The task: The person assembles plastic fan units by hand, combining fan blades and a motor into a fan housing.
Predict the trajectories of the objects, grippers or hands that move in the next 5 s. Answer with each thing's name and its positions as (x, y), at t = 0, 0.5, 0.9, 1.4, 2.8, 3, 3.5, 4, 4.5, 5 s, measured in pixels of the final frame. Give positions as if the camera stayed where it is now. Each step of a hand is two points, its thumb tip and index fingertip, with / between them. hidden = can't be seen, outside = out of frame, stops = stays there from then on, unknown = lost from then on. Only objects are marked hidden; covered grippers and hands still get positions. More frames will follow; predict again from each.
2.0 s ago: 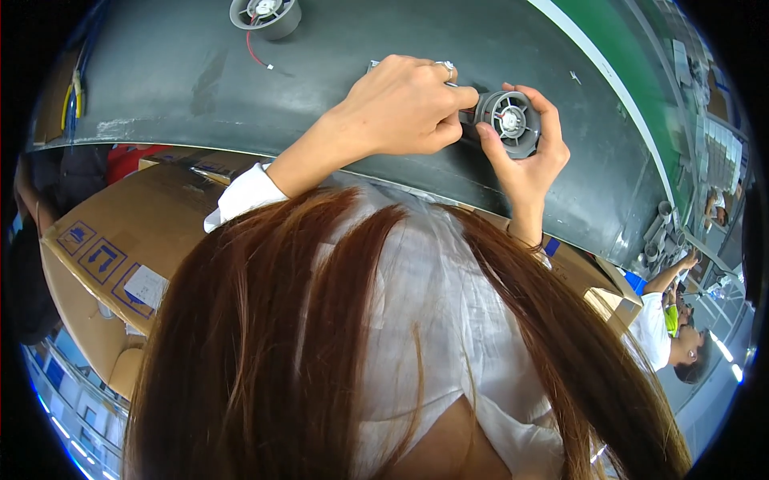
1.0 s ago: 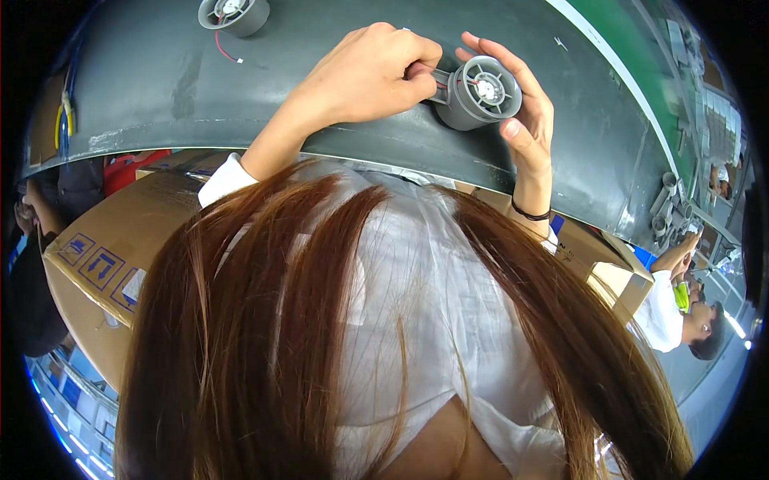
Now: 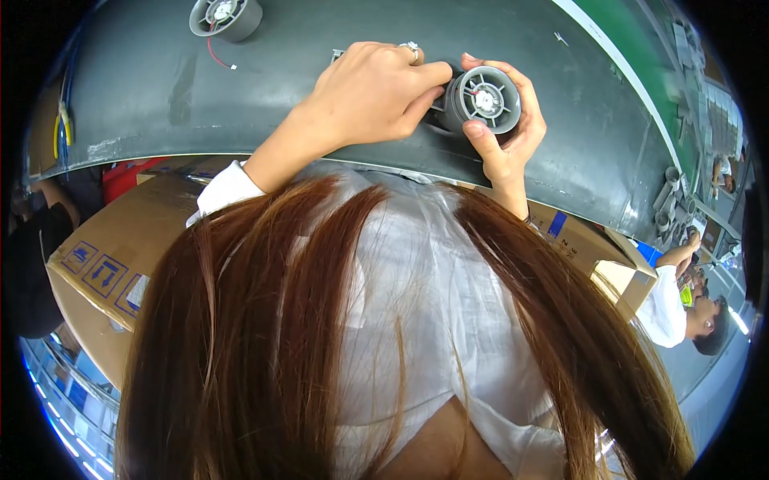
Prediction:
left hand: (431, 90)/(434, 81) (426, 89)/(430, 81) (403, 91)/(421, 91) (396, 92)/(410, 90) (428, 101)/(427, 91) (429, 109)/(429, 94) (422, 100)/(430, 90) (422, 98)/(427, 91) (419, 96)/(420, 93) (419, 91)/(421, 79)
right hand: (460, 117)/(491, 60) (456, 113)/(487, 56) (454, 121)/(482, 62) (444, 114)/(475, 63) (445, 110)/(486, 67) (436, 108)/(485, 70) stops

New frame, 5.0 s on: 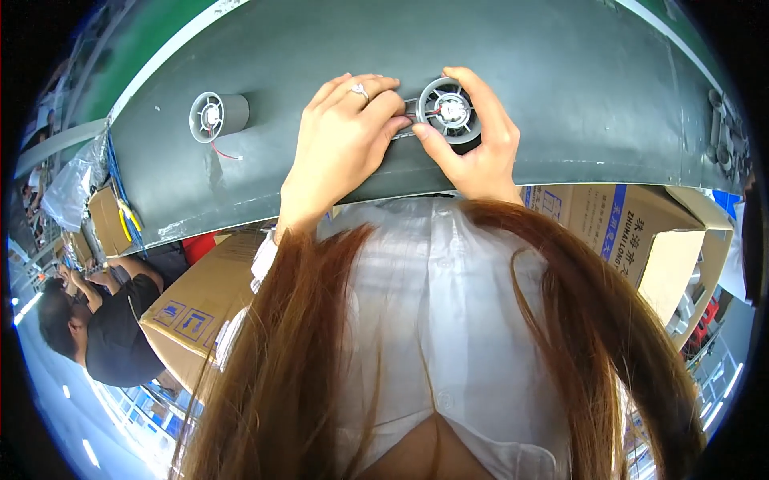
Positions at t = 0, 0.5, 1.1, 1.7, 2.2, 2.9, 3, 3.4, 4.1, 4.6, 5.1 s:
gray fan unit with handle and red wire: (433, 113) (386, 108) (393, 113) (421, 107) (413, 114) (397, 126) (393, 128) (386, 128) (354, 133) (339, 143) (349, 111)
left hand: (399, 117)/(394, 106) (388, 123)/(383, 114) (378, 126)/(378, 119) (376, 125)/(376, 119) (380, 129)/(379, 118) (403, 120)/(406, 111) (403, 121)/(405, 113) (402, 121)/(404, 114) (381, 129)/(379, 119) (377, 126)/(373, 122) (375, 135)/(367, 95)
right hand: (414, 123)/(450, 74) (413, 134)/(450, 77) (426, 137)/(454, 73) (433, 136)/(443, 114) (433, 134)/(443, 113) (419, 122)/(434, 114) (416, 120)/(431, 114) (420, 119)/(441, 113) (420, 127)/(448, 109) (419, 126)/(445, 110) (417, 121)/(442, 101)

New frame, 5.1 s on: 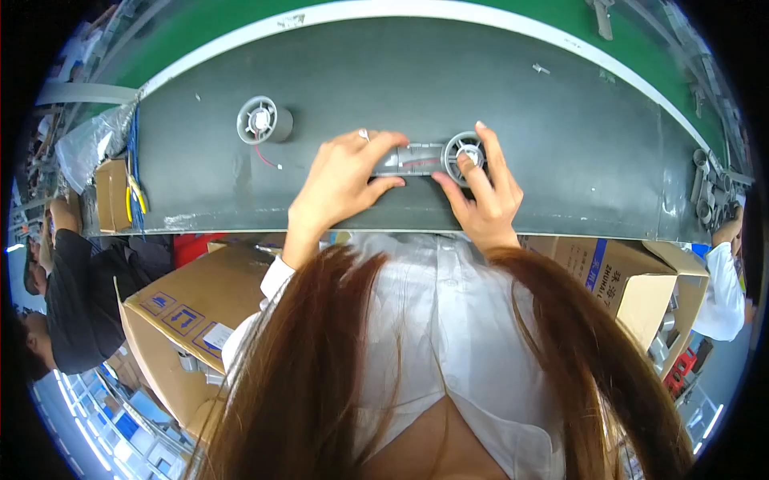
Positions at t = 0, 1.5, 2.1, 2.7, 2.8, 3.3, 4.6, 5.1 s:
gray fan unit with handle and red wire: (437, 160) outside stops
cardboard box flap: (644, 310) (630, 402) (610, 373) (622, 346) (621, 340) (621, 339) (623, 323) (626, 312)
bunch of gray fan housings: hidden hidden hidden (636, 367) (636, 363) (637, 366) (647, 347) (649, 341)
left hand: (401, 179)/(402, 142) (613, 326)/(668, 320) (589, 332)/(647, 347) (591, 327)/(632, 359) (590, 323)/(632, 354) stops
right hand: (438, 173)/(463, 159) (556, 344)/(562, 348) (617, 415)/(634, 423) (641, 373)/(641, 387) (644, 365)/(647, 380) (651, 366)/(651, 375) (648, 352)/(663, 352) (650, 333)/(653, 344)

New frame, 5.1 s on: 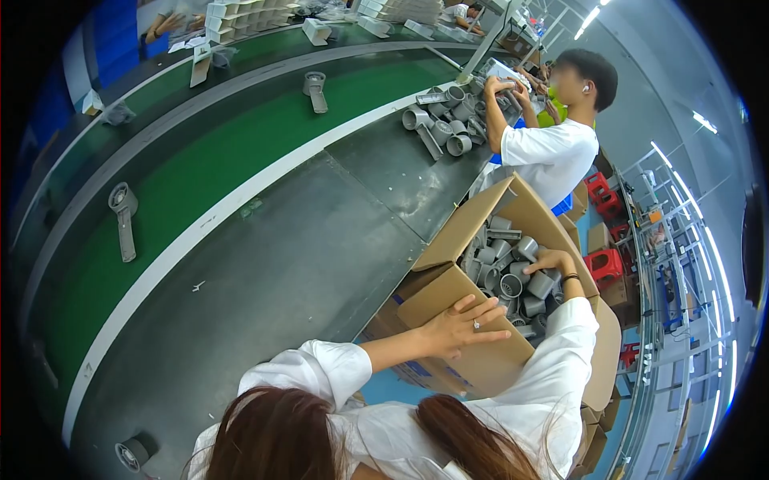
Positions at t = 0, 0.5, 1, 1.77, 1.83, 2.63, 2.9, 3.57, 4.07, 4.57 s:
cardboard box flap: (464, 326) (472, 328) (477, 326) (491, 315) (492, 318) (477, 331) (481, 326) hidden hidden hidden
bunch of gray fan housings: (538, 274) (541, 278) (531, 277) (525, 272) (527, 275) (571, 265) (563, 224) (103, 274) (88, 415) (106, 435)
left hand: (459, 355)/(511, 337) (452, 351)/(503, 330) (460, 354)/(511, 335) (462, 354)/(515, 334) (464, 356)/(517, 337) (453, 359)/(508, 337) (451, 361)/(504, 331) (293, 397)/(294, 382) (213, 469)/(222, 476) (260, 443)/(265, 439)
right hand: (530, 271)/(545, 268) (508, 269)/(520, 266) (515, 284)/(525, 274) (527, 278)/(539, 271) (531, 279)/(542, 271) (574, 252)/(580, 221) (556, 198)/(556, 161) unknown

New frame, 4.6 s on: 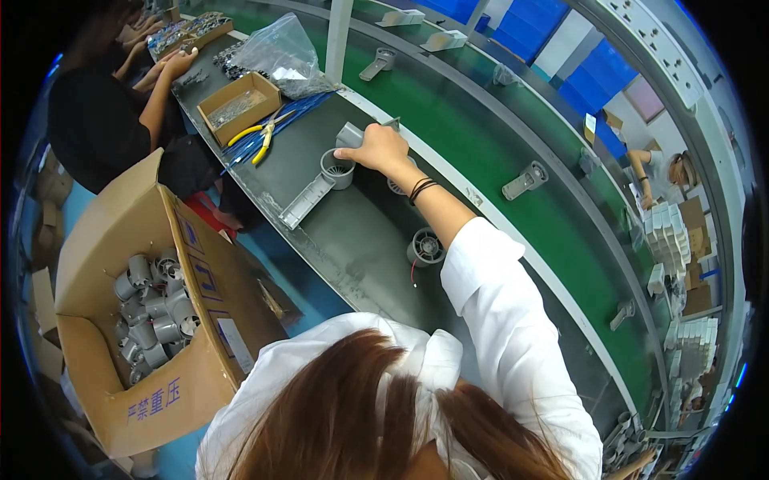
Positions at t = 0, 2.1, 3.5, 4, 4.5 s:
right hand: (339, 161)/(368, 150) outside outside outside outside

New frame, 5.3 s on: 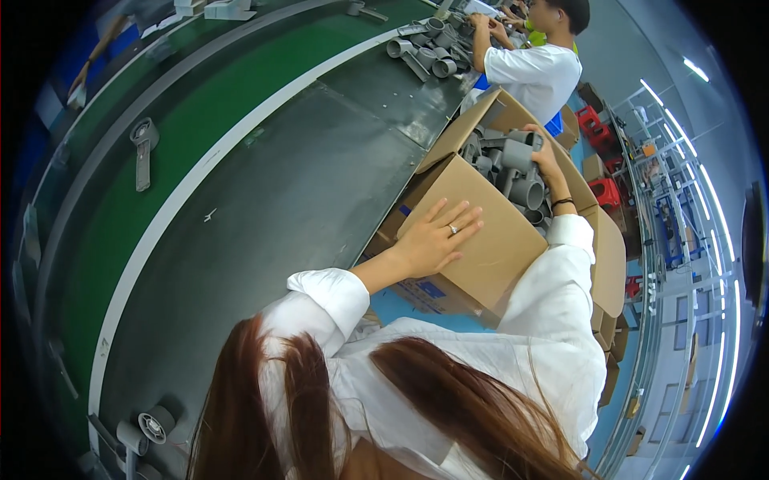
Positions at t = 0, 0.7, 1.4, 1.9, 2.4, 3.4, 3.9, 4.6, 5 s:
cardboard box flap: (472, 234) (453, 191) hidden hidden hidden (473, 246) stops
bunch of gray fan housings: (520, 172) (197, 178) hidden outside outside hidden hidden hidden hidden
left hand: (458, 256)/(478, 222) (433, 255)/(445, 230) (238, 262)/(229, 233) (226, 288)/(211, 264) (296, 329)/(284, 304) outside unknown
right hand: (522, 152)/(522, 131) (184, 76)/outside unknown

